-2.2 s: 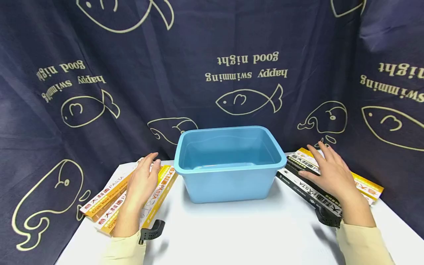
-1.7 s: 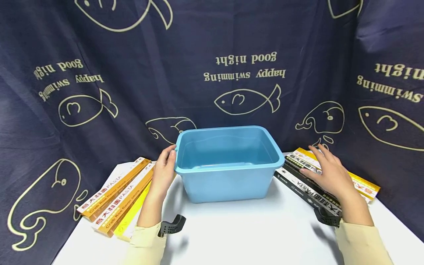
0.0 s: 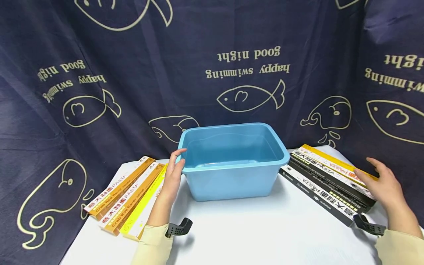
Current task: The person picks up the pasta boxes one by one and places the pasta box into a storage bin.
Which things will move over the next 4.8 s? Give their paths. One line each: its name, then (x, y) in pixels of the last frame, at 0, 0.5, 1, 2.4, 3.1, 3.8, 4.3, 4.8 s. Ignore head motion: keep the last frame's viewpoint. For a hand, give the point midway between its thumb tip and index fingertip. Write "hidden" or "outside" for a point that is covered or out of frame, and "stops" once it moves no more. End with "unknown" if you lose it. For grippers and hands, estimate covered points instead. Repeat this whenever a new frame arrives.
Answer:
right hand: (369, 164) (376, 172) (379, 178) (386, 183) (386, 185) (381, 176) (379, 173) (380, 164)

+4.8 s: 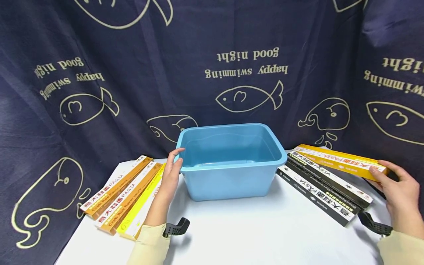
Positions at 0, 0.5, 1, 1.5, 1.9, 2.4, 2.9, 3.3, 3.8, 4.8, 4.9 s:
yellow pasta box: (337, 160) (340, 156) (339, 151) (337, 143) (333, 139) (331, 131) (324, 124) (308, 128) (290, 130) (265, 138) (262, 139)
right hand: (375, 165) (375, 160) (375, 153) (378, 144) (377, 139) (379, 131) (376, 123) (360, 124) (339, 123) (307, 126) (305, 127)

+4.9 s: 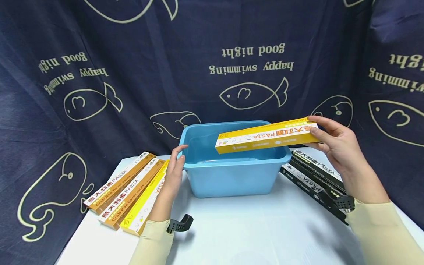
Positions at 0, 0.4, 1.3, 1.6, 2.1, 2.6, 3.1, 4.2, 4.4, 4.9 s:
yellow pasta box: (266, 136) (258, 141) (244, 148) (239, 151) (239, 154) (239, 155) (237, 155) (241, 156) (242, 156) hidden
right hand: (310, 124) (298, 127) (275, 134) (267, 137) (261, 141) (257, 144) (254, 145) (259, 150) stops

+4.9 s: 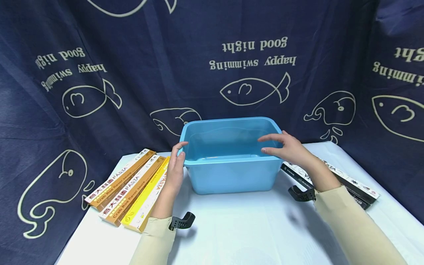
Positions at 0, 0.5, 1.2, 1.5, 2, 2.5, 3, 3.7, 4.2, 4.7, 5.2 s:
right hand: (261, 145) (265, 143) (269, 142) (272, 143) (278, 145) (294, 143) (307, 146) (327, 152) (338, 154) (346, 159) (353, 165)

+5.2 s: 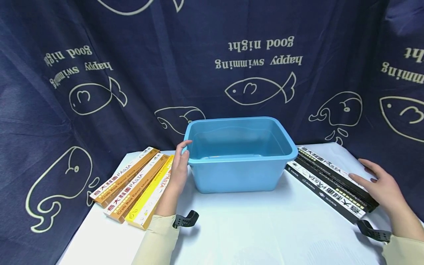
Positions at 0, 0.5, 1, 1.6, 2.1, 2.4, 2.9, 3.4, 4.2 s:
right hand: (359, 167) (361, 173) (365, 177) (363, 181) (369, 182) (367, 184) (366, 188) (368, 187) (368, 180)

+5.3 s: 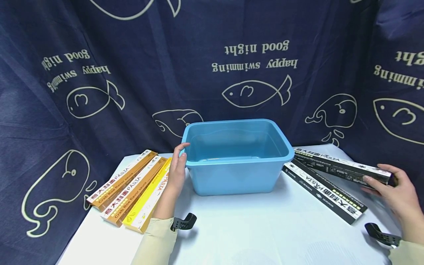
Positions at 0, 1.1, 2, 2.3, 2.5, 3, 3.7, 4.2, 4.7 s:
black and white pasta box: (339, 166) (341, 164) (343, 157) (342, 150) (342, 147) (342, 138) (337, 127) (326, 127) (308, 128)
right hand: (373, 174) (378, 169) (384, 158) (385, 151) (386, 148) (391, 142) (390, 130) (376, 127) (357, 125)

